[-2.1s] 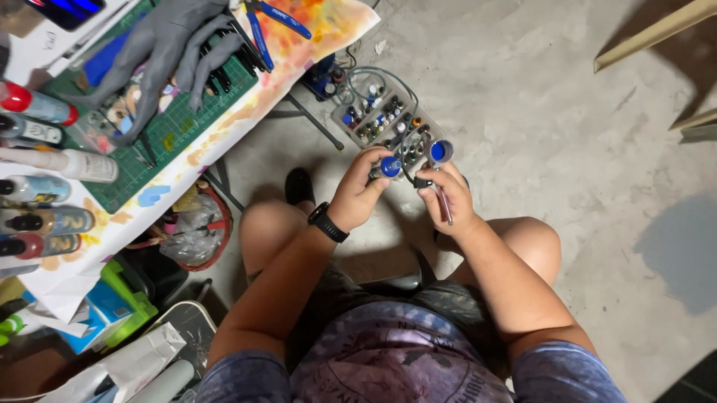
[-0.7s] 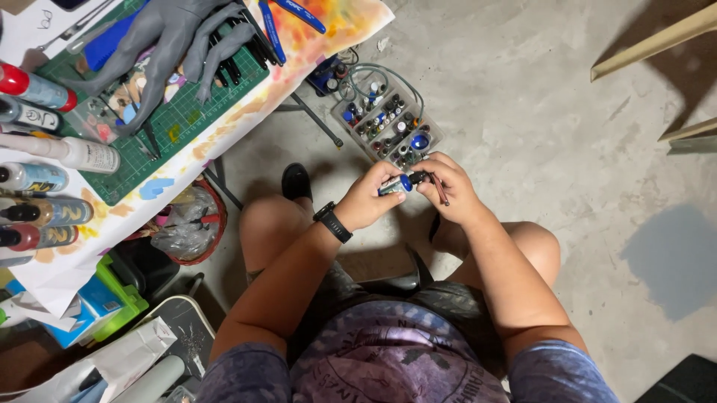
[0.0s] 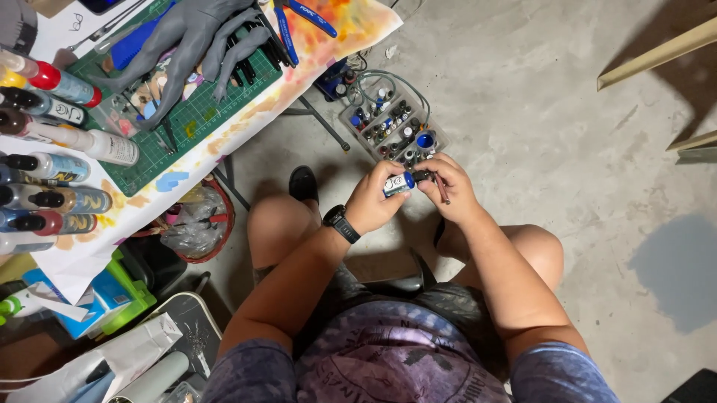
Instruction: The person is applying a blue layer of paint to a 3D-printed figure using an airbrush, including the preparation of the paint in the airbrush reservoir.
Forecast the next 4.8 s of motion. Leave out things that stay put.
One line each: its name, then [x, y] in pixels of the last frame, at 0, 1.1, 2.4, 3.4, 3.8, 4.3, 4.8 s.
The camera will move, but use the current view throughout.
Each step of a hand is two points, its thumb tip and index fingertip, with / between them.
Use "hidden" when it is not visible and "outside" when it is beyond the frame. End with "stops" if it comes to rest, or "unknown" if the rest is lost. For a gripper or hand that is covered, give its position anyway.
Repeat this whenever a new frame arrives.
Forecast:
airbrush with blue paint cup: [434, 171] [434, 169] [445, 162] [440, 168] [442, 161] [444, 157] [463, 155]
blue paint bottle: [398, 184] [402, 181] [119, 195] [108, 165] stops
black bottle cap: [421, 176] [419, 174] [109, 187] [80, 159] stops
left hand: [405, 193]/[400, 171] [409, 189]/[401, 169] [143, 183]/[100, 180] [35, 203]/[5, 186] outside outside outside
right hand: [417, 181]/[417, 169] [419, 174]/[417, 167] [433, 172]/[428, 160] [428, 175]/[425, 169] [432, 167]/[429, 161] [434, 162]/[432, 158] [454, 159]/[452, 153]

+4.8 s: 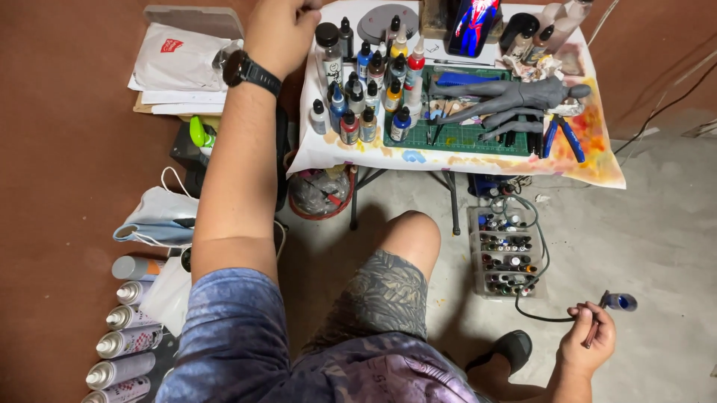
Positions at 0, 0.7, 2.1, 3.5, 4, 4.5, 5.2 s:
airbrush with blue paint cup: [599, 313] [594, 317] [555, 317] [562, 325] [562, 316] stops
white paint bottle: [318, 118] [294, 125] [516, 297] [509, 318] [517, 303] [529, 303] [533, 305]
black bottle cap: [317, 106] [295, 120] [534, 307] [542, 323] [543, 312] [553, 314] [555, 314]
left hand: [313, 13]/[316, 11] [310, 133]/[299, 119] [512, 307]/[521, 289] [521, 310]/[519, 326] [520, 312]/[528, 297] [528, 312]/[537, 296] [533, 314]/[542, 297]
right hand: [588, 310]/[589, 305] [582, 314]/[584, 310] [541, 308]/[539, 311] [544, 325]/[542, 315] [540, 314]/[548, 312] [546, 314]/[554, 309] [551, 313]/[552, 314]

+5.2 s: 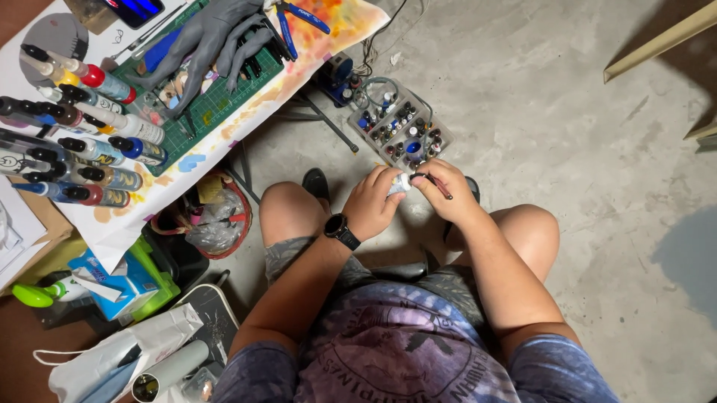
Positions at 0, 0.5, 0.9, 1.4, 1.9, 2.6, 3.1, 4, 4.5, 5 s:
airbrush with blue paint cup: [428, 174] [428, 172] [427, 177] [428, 173] [445, 166] [438, 170] stops
white paint bottle: [398, 184] [397, 181] [392, 196] [393, 194] [380, 147] [424, 126] [429, 126] stops
black bottle cap: [416, 177] [415, 175] [416, 183] [417, 180] [431, 172] [425, 174] stops
left hand: [403, 191]/[400, 171] [403, 190]/[399, 168] [396, 183]/[400, 194] [396, 181]/[402, 192] [383, 159]/[384, 129] [418, 121]/[422, 113] [421, 116]/[428, 112] stops
right hand: [413, 178]/[417, 178] [413, 179]/[414, 174] [410, 188]/[410, 177] [413, 186]/[412, 177] [427, 174]/[427, 163] [421, 176]/[419, 165] stops

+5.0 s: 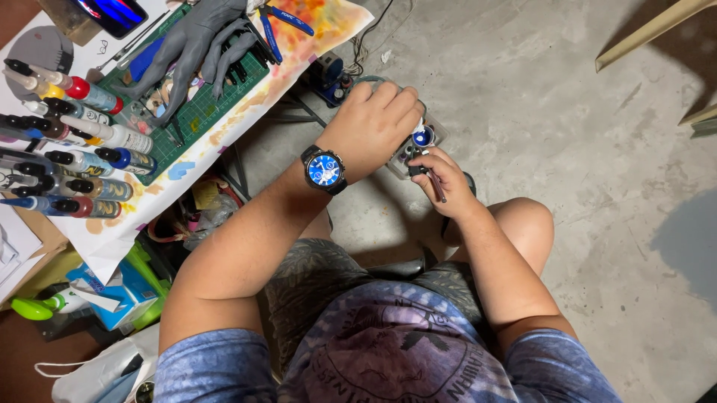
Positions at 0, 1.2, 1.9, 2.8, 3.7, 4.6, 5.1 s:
airbrush with blue paint cup: [428, 166] [433, 162] [430, 159] [431, 160] [432, 173] [440, 157] [437, 170]
white paint bottle: [418, 123] [396, 176] [394, 175] [396, 177] [397, 184] [139, 244] [50, 277]
black bottle cap: [417, 170] [422, 168] [418, 166] [418, 168] [416, 177] [119, 242] [14, 276]
left hand: [407, 115]/[413, 106] [394, 174]/[403, 172] [402, 183]/[397, 161] [402, 183]/[396, 169] [397, 188]/[395, 181] [154, 242]/[121, 239] [7, 288]/[36, 272]
right hand: [412, 173]/[410, 162] [418, 171]/[416, 161] [414, 168]/[413, 162] [416, 173]/[415, 161] [412, 183]/[411, 169] [434, 163]/[427, 160] [425, 181]/[420, 177]

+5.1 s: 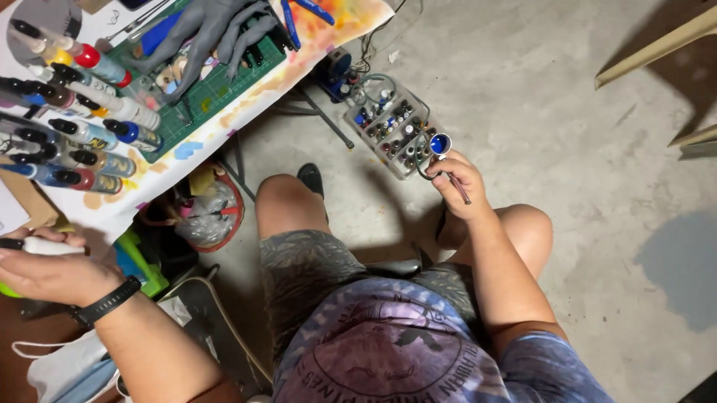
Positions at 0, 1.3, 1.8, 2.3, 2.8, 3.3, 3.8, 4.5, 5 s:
airbrush with blue paint cup: [446, 168] [445, 164] [442, 169] [444, 167] [441, 170] [442, 166] [447, 162] [454, 155] [452, 155]
white paint bottle: [47, 246] [54, 198] [55, 200] [62, 199] stops
black bottle cap: [10, 243] [29, 195] [32, 197] stops
grey 3D-printed figure: [202, 22] [202, 22] [202, 22] [202, 22] [202, 22] [202, 22] [202, 22] outside outside
left hand: [0, 255]/[31, 241] [79, 202]/[27, 198] [85, 200]/[24, 202] [133, 239]/[129, 235] [306, 188]/[302, 179] [320, 184]/[313, 176] [296, 64]/[298, 64] [252, 1]/outside outside
right hand: [434, 178]/[428, 174] [434, 172]/[428, 169] [431, 174]/[427, 175] [432, 173]/[428, 171] [428, 179]/[426, 176] [428, 174]/[427, 171] [435, 167]/[434, 168] [441, 161]/[441, 162] [440, 160]/[439, 161]

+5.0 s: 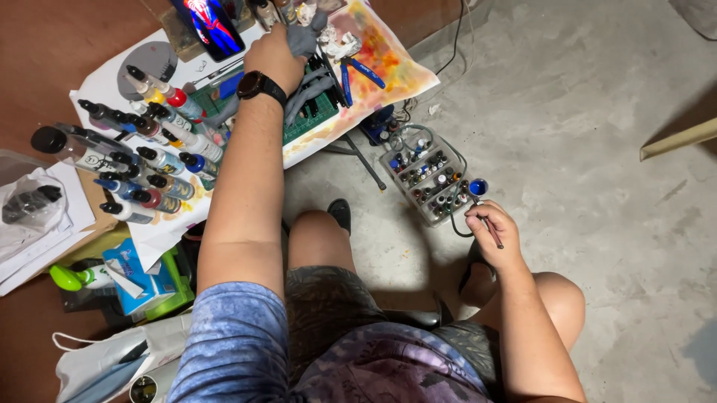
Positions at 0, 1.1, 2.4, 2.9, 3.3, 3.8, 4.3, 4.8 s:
airbrush with blue paint cup: [482, 214] [533, 140] [491, 142] stops
grey 3D-printed figure: [286, 50] [272, 72] stops
crumpled white tissue: [304, 13] [454, 141] [461, 136] stops
left hand: [303, 58]/[285, 36] [451, 142]/[454, 133] [465, 139]/[467, 122] [462, 144]/[465, 121] [457, 139]/[465, 123] stops
right hand: [469, 217]/[468, 217] [528, 142]/[529, 130] [486, 147]/[490, 136] [486, 147]/[489, 138] stops

